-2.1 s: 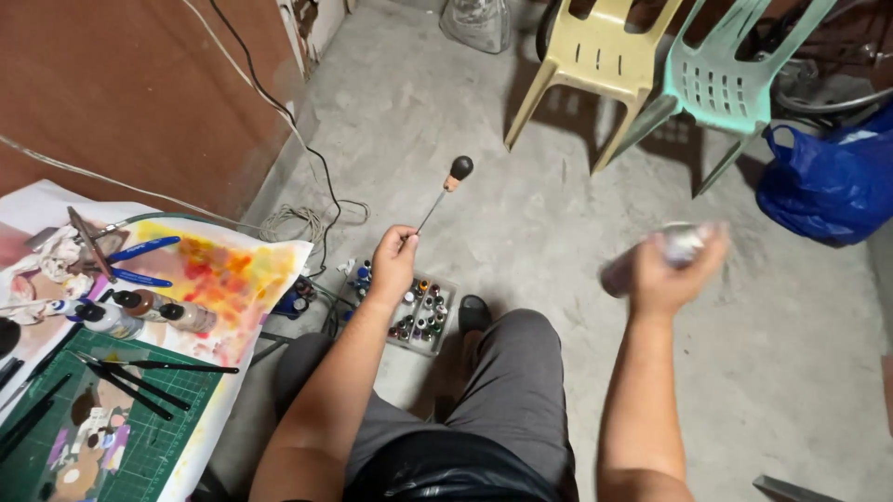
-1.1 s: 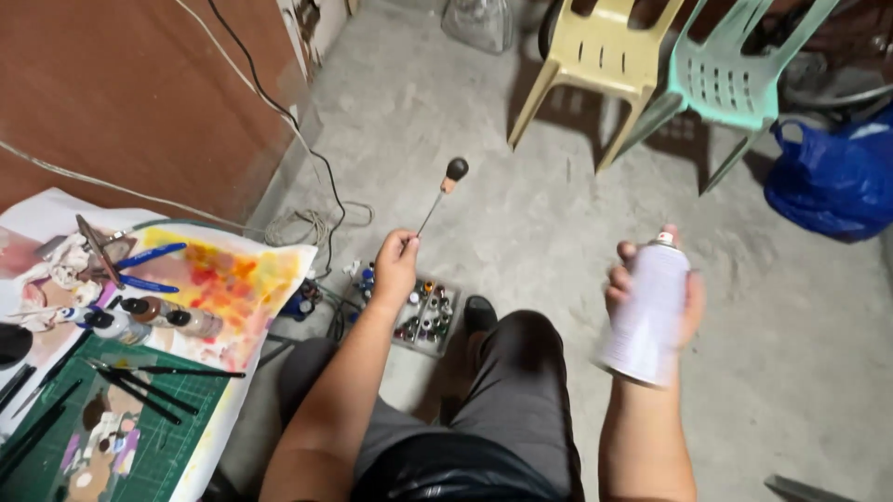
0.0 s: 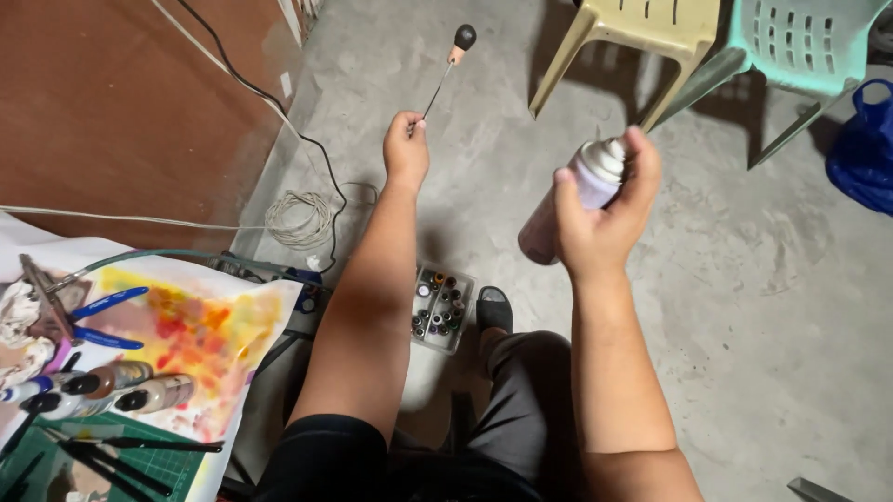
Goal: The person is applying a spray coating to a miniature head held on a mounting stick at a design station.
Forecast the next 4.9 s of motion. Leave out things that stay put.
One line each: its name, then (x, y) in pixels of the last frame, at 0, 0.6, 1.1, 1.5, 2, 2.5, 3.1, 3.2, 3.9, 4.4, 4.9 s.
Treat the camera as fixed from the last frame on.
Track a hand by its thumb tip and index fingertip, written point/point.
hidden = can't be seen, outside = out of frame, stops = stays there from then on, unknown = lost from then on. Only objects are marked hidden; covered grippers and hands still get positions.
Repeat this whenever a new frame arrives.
lavender aerosol spray can: (569, 205) (572, 181) (526, 212) (514, 212) (548, 173) (562, 162) (539, 171) (518, 186) (513, 225) (525, 213) (551, 181)
right hand: (561, 170)/(634, 132) (565, 143)/(629, 104) (508, 185)/(552, 139) (496, 184)/(532, 139) (531, 140)/(581, 92) (550, 129)/(597, 77) (518, 140)/(557, 84) (497, 160)/(531, 105) (491, 202)/(526, 150) (505, 182)/(546, 134) (528, 150)/(581, 97)

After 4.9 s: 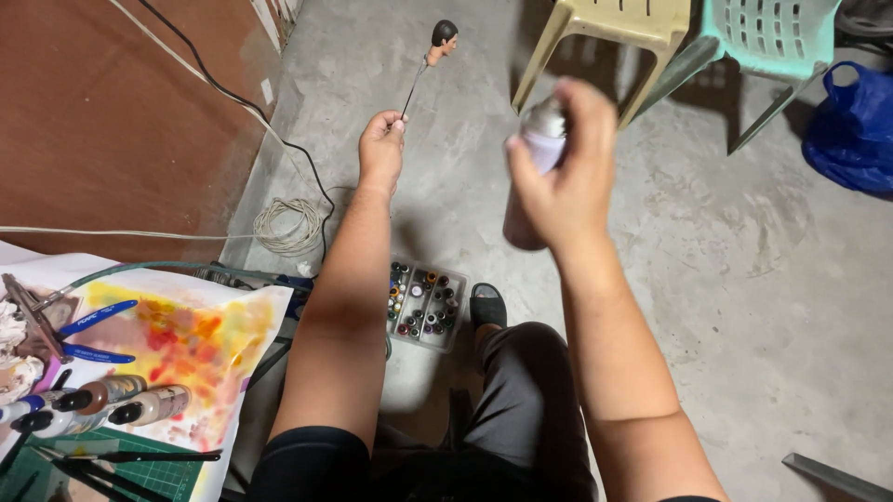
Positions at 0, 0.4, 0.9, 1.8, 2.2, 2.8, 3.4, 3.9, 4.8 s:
miniature head on a thin stick: (442, 42) (435, 39) (432, 41) (429, 38) (434, 44) (443, 50) (441, 28) (437, 26) (444, 21)
lavender aerosol spray can: (536, 173) (541, 199) (513, 233) (555, 174) (559, 194) (552, 182) (533, 162) (432, 189) (442, 241)
left hand: (399, 124)/(406, 118) (394, 120)/(402, 116) (395, 119)/(404, 116) (396, 120)/(405, 118) (397, 120)/(405, 117) (396, 121)/(406, 119) (402, 119)/(410, 114) (404, 121)/(413, 116) (422, 123)/(432, 117)
right hand: (512, 143)/(561, 88) (518, 172)/(567, 117) (487, 208)/(526, 151) (535, 146)/(590, 88) (531, 164)/(594, 105) (524, 154)/(577, 93) (501, 139)/(549, 79) (415, 198)/(421, 148) (421, 247)/(433, 197)

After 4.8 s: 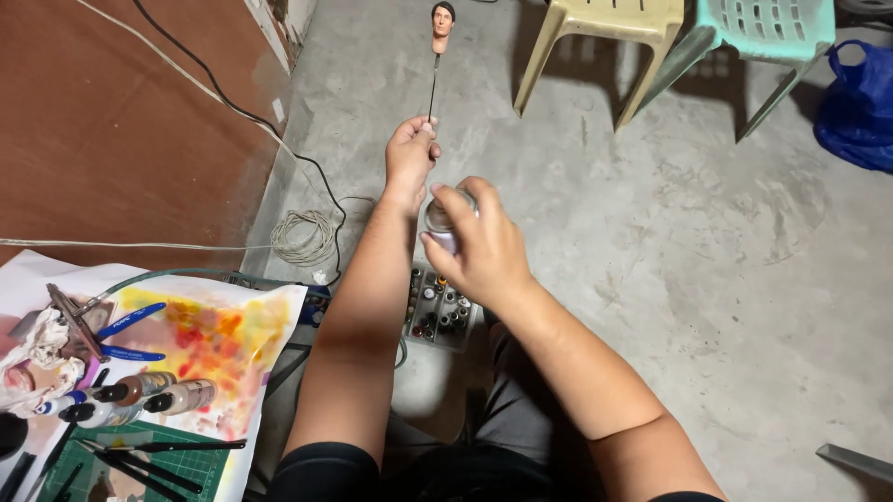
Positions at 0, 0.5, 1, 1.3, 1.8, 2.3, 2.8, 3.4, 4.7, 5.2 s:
miniature head on a thin stick: (441, 27) (430, 31) (445, 37) (443, 41) (439, 38) (435, 40) (433, 39) (431, 35) (390, 64) (299, 119)
lavender aerosol spray can: (446, 231) (570, 189) (453, 230) (491, 188) (465, 215) (511, 185) (563, 192) (542, 202) (507, 265) (513, 266)
left hand: (426, 125)/(435, 119) (410, 128)/(416, 122) (407, 126)/(414, 120) (402, 129)/(409, 122) (403, 126)/(410, 120) (410, 128)/(419, 123) (413, 129)/(422, 124) (417, 130)/(427, 126) (394, 175)/(397, 167) (367, 214)/(369, 210)
right hand: (428, 239)/(436, 189) (556, 149)/(618, 105) (435, 232)/(451, 174) (467, 183)/(492, 125) (450, 209)/(469, 153) (483, 170)/(522, 107) (537, 164)/(593, 116) (518, 179)/(564, 132) (492, 253)/(519, 215) (495, 254)/(520, 214)

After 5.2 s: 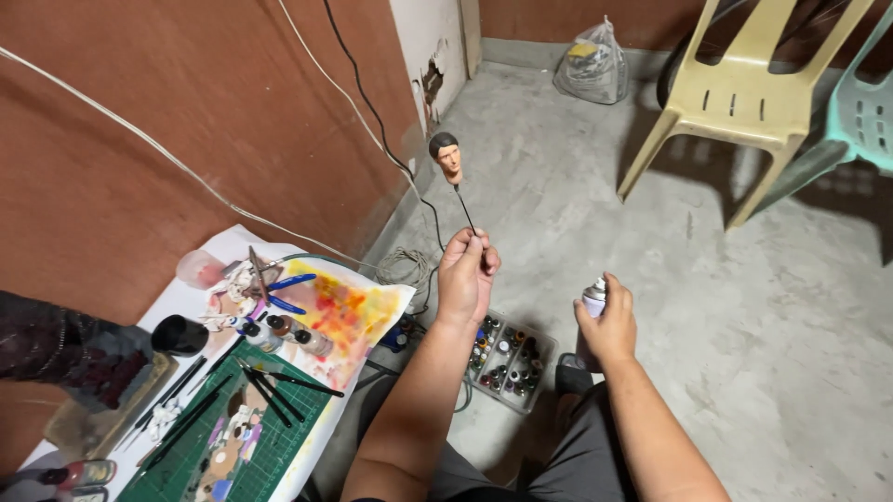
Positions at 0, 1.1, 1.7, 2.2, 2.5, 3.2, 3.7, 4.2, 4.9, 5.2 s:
miniature head on a thin stick: (448, 159) (411, 187) (414, 188) (419, 191) (419, 190) (427, 193) (438, 192) (440, 191) (400, 210) (273, 284)
lavender aerosol spray can: (592, 318) (591, 321) (591, 322) (592, 321) (593, 320) (592, 320) (592, 321) (592, 323) (594, 321) (594, 337)
left hand: (478, 236)/(480, 233) (460, 256)/(461, 254) (462, 257)/(463, 256) (465, 259)/(465, 257) (465, 260)/(466, 258) (465, 260)/(467, 258) (468, 261)/(468, 260) (467, 262)/(468, 259) (448, 283)/(448, 285) (357, 351)/(357, 354)

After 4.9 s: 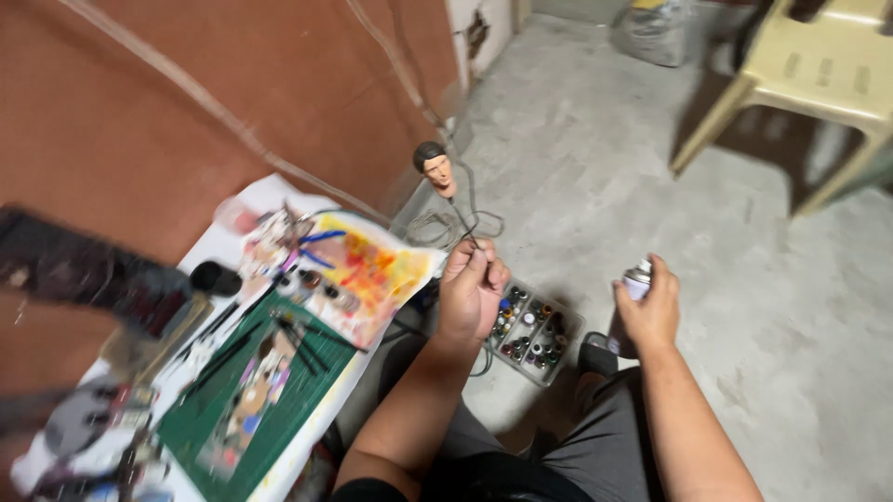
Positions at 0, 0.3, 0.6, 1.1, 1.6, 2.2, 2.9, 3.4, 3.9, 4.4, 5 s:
miniature head on a thin stick: (437, 170) (303, 238) (167, 333) (137, 402) (138, 409) (138, 409) (145, 408) (150, 407) stops
lavender aerosol spray can: (631, 304) (628, 320) (614, 330) (603, 331) (612, 331) stops
left hand: (481, 252)/(480, 253) (383, 312)/(382, 316) (278, 392)/(282, 392) (241, 447)/(240, 449) (238, 452)/(237, 448) (240, 448)/(236, 448) (244, 447)/(240, 447) stops
right hand: (616, 285)/(652, 256) (614, 290)/(650, 257) (599, 300)/(630, 263) (585, 302)/(617, 262) (595, 298)/(628, 260) stops

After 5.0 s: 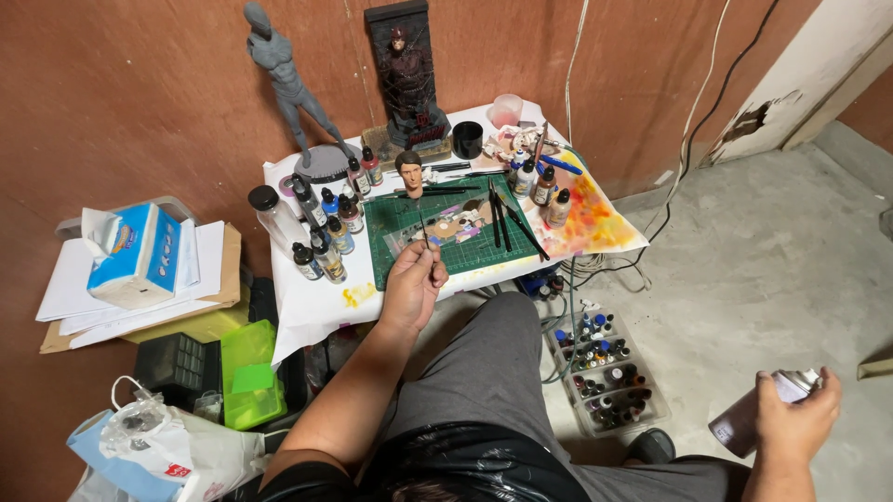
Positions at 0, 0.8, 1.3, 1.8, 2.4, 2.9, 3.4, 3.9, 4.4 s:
miniature head on a thin stick: (412, 174) (447, 180) (448, 180) (445, 177) (443, 175) (439, 173) (428, 171) (423, 170) (442, 178)
left hand: (431, 252)/(432, 249) (439, 257)/(443, 253) (439, 256)/(442, 252) (438, 256)/(442, 252) (437, 255)/(441, 251) (436, 254)/(440, 250) (434, 252)/(438, 248) (433, 252)/(435, 247) (446, 259)/(451, 259)

